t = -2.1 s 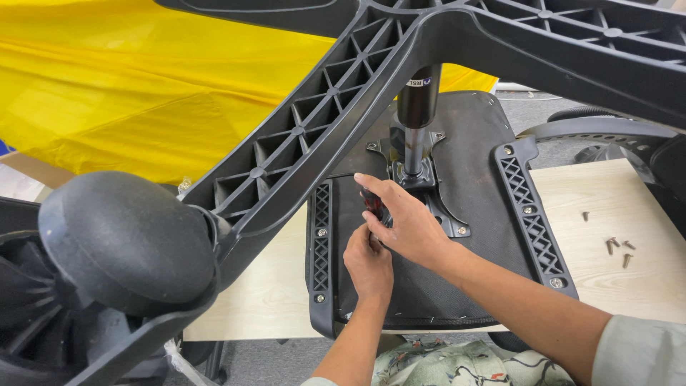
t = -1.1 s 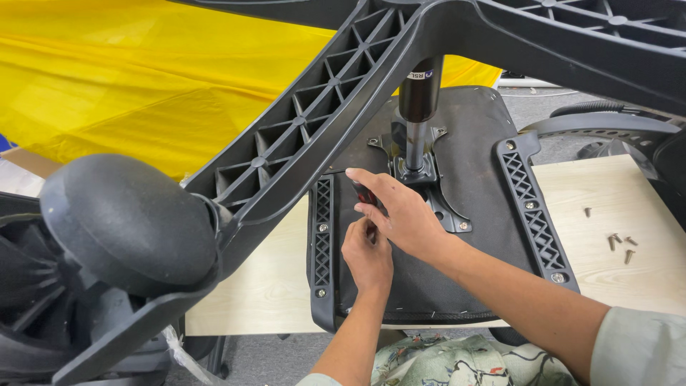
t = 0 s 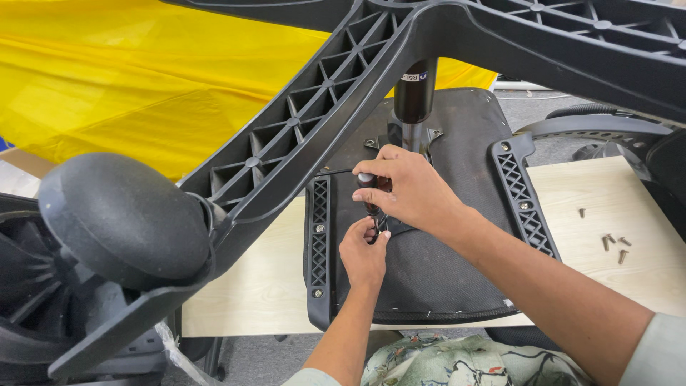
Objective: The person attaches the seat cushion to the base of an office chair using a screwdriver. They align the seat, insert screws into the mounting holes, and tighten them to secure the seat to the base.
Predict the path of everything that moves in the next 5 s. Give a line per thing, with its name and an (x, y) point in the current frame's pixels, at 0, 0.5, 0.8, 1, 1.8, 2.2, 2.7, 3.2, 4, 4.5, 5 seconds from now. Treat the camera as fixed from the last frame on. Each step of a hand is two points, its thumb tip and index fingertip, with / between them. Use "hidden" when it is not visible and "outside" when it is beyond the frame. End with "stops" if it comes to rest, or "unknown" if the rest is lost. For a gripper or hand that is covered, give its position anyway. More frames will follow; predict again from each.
screwdriver with red and black handle: (371, 204) (371, 206) (375, 206) (370, 195) (387, 195) (381, 196) (379, 211) (382, 205) (379, 217) (430, 236) (471, 204)
left hand: (387, 233)/(373, 219) (389, 240)/(375, 222) (390, 241)/(376, 224) (390, 240)/(374, 225) (389, 239)/(373, 223) (389, 238)/(373, 223) (388, 239)/(373, 223) (387, 238)/(372, 222) (388, 240)/(372, 226) (388, 241)/(369, 225) (369, 226)/(369, 225)
right hand: (357, 199)/(357, 175) (356, 198)/(364, 180) (367, 198)/(374, 178) (373, 212)/(370, 192) (393, 203)/(387, 186) (390, 200)/(380, 196) (381, 199)/(380, 190) (394, 202)/(383, 197) (390, 207)/(389, 197) (443, 256)/(467, 254) (466, 226)/(465, 211)

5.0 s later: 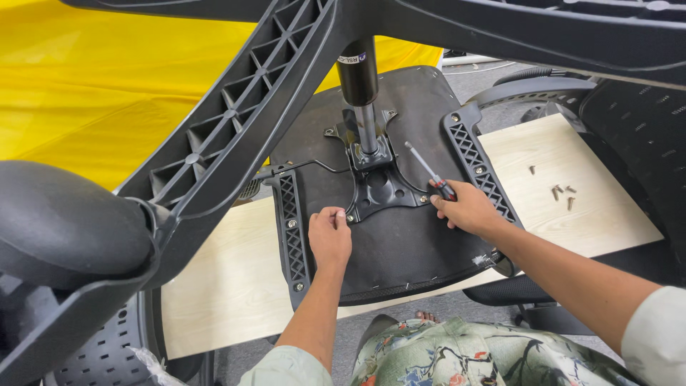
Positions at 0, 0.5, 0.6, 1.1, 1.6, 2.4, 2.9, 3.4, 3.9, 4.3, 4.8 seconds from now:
screwdriver with red and black handle: (435, 178) (436, 191) (436, 187) (436, 183) (453, 181) (526, 168) (571, 194) (563, 195) (561, 199) (563, 206) (573, 191)
small metal screw: (560, 189) (560, 189) (560, 189) (560, 189) (560, 189) (560, 189) (560, 189) (560, 189) (560, 189) (560, 189) (559, 172)
left hand: (341, 211)/(342, 211) (347, 216)/(341, 221) (348, 215)/(342, 221) (351, 210)/(344, 215) (348, 209)/(339, 212) (463, 183)/(450, 162) (502, 178)/(484, 159) (488, 185)/(475, 154) (492, 186)/(480, 154) (492, 188)/(482, 158) (499, 185)/(485, 153)
right hand: (433, 199)/(431, 186) (435, 215)/(426, 194) (434, 212)/(426, 192) (434, 209)/(429, 188) (442, 199)/(456, 207) (538, 184)/(534, 184) (575, 207)/(578, 203) (566, 204)/(571, 202) (563, 207)/(567, 208) (567, 214)/(570, 215) (578, 203)/(576, 201)

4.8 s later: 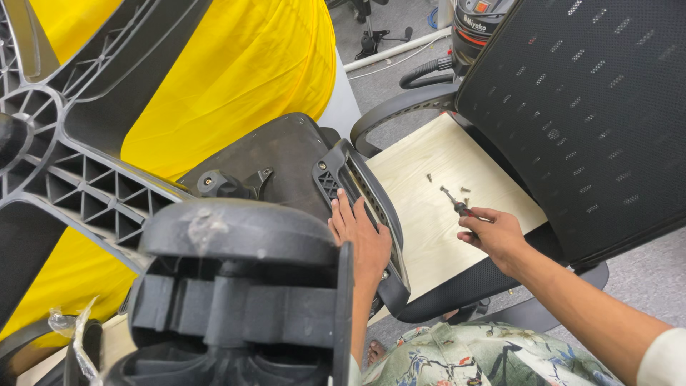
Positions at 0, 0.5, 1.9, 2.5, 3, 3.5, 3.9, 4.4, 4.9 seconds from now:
black office chair (seat with wheeled base): (249, 188) (249, 188) (249, 188) (249, 188) (249, 188) (249, 188) (249, 188) (259, 218) (261, 216)
screwdriver with red and black handle: (460, 207) hidden (349, 215) (329, 245) (338, 238) (375, 239) (389, 223) (375, 203) (371, 202)
small metal screw: (444, 190) hidden hidden (301, 236) (307, 236) hidden hidden hidden hidden
left hand: (379, 226)/(358, 197) (364, 209)/(354, 210) (296, 259)/(289, 269) (295, 250)/(281, 232) (306, 247)/(286, 229) (283, 254)/(242, 248) (286, 252)/(234, 257) (244, 311)/(188, 329) (228, 331)/(196, 341)
right hand: (463, 222)/(467, 214) (408, 223)/(400, 211) (335, 228)/(356, 231) (295, 244)/(303, 245) (307, 235)/(316, 238) (352, 208)/(357, 216) (355, 224)/(381, 227) (365, 226)/(400, 219) (367, 223)/(398, 217)

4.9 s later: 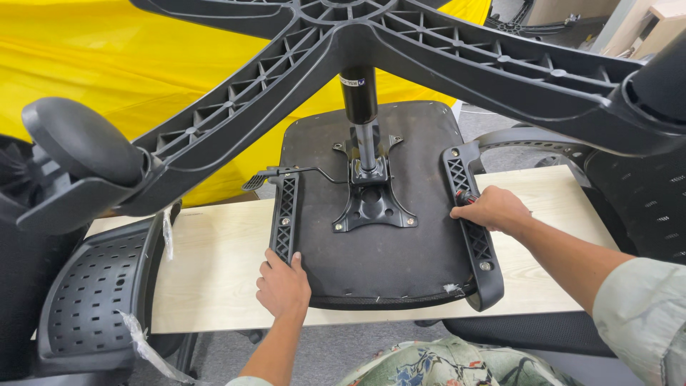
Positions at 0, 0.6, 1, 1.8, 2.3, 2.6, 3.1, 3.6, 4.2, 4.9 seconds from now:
black office chair (seat with wheeled base): (369, 169) (358, 172) (353, 173) (350, 173) (394, 179) (380, 172) (376, 160) (380, 159) (394, 169) (383, 178)
screwdriver with red and black handle: (464, 199) (445, 214) (434, 222) (425, 226) (445, 222) (497, 209) (473, 194) (471, 210) (450, 250) (454, 239)
left hand: (297, 255)/(267, 252) (275, 243)/(251, 240) (265, 232)/(243, 227) (326, 214)/(297, 194) (410, 219)/(375, 200) (401, 224)/(369, 194) (347, 156)/(310, 153) (344, 153)/(321, 148) (346, 146)/(338, 137) (363, 154)/(333, 144)
right hand: (454, 216)/(483, 223) (437, 233)/(463, 238) (423, 240)/(450, 248) (410, 242)/(439, 256) (428, 234)/(448, 252) (467, 200)/(486, 210) (459, 204)/(477, 216) (468, 233)/(473, 230) (443, 271)/(461, 271) (440, 246)/(455, 258)

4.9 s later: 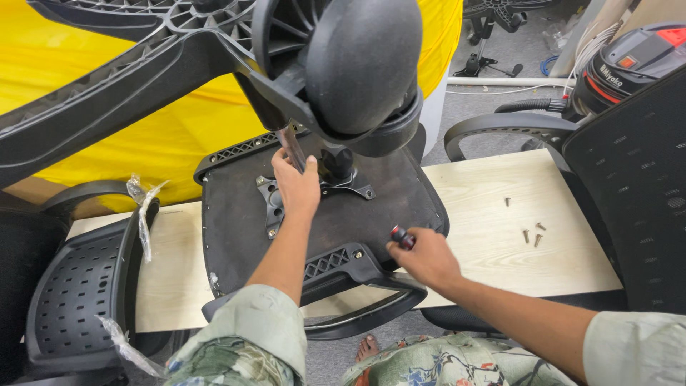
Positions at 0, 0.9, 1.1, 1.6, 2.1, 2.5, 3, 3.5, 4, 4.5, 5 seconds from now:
black office chair (seat with wheeled base): (319, 184) (313, 187) (314, 190) (311, 191) (300, 195) (293, 195) (307, 179) (301, 195) (310, 193) (298, 189) (296, 186)
screwdriver with red and black handle: (404, 238) (463, 249) (463, 248) (466, 247) (469, 238) (465, 237) (442, 239) (428, 250) (436, 263) (430, 266) (407, 261)
left hand: (312, 155)/(282, 146) (347, 195)/(338, 206) (348, 196)/(336, 207) (363, 205)/(345, 205) (372, 271)/(289, 282) (365, 274)/(284, 279) (323, 253)/(269, 266) (258, 196)/(258, 213) (267, 142)/(255, 155) (243, 110)/(236, 118) (246, 100)/(238, 111)
right hand: (389, 247)/(406, 257) (422, 222)/(450, 234) (423, 223)/(449, 234) (426, 222)/(450, 232) (424, 215)/(450, 222) (421, 221)/(446, 224) (413, 228)/(430, 234) (402, 255)/(418, 261) (403, 257)/(430, 259) (400, 266)/(430, 266) (394, 278)/(422, 278)

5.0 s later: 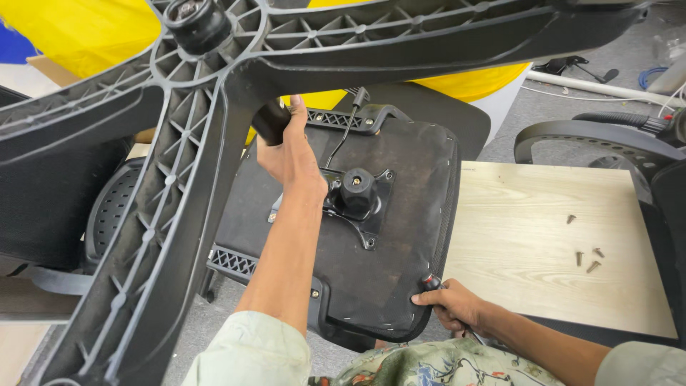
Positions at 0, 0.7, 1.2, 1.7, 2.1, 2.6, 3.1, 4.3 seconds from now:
black office chair (seat with wheeled base): (334, 191) (331, 198) (325, 206) (324, 204) (325, 200) (326, 200) (318, 199) (330, 199)
screwdriver with red and black handle: (434, 285) (382, 329) (348, 347) (452, 302) (518, 282) (514, 289) (482, 332) (382, 247)
left hand: (299, 99)/(290, 107) (322, 96)/(316, 109) (319, 102)/(316, 113) (306, 95)/(306, 118) (305, 94)/(304, 117) (306, 92)/(308, 111) (308, 101)/(310, 108) (320, 117)/(322, 103)
right hand: (417, 299)/(447, 308) (374, 355)/(394, 357) (334, 374)/(339, 375) (412, 278)/(431, 297) (478, 232)/(507, 254) (478, 242)/(501, 263) (449, 284)/(474, 311) (371, 262)/(381, 244)

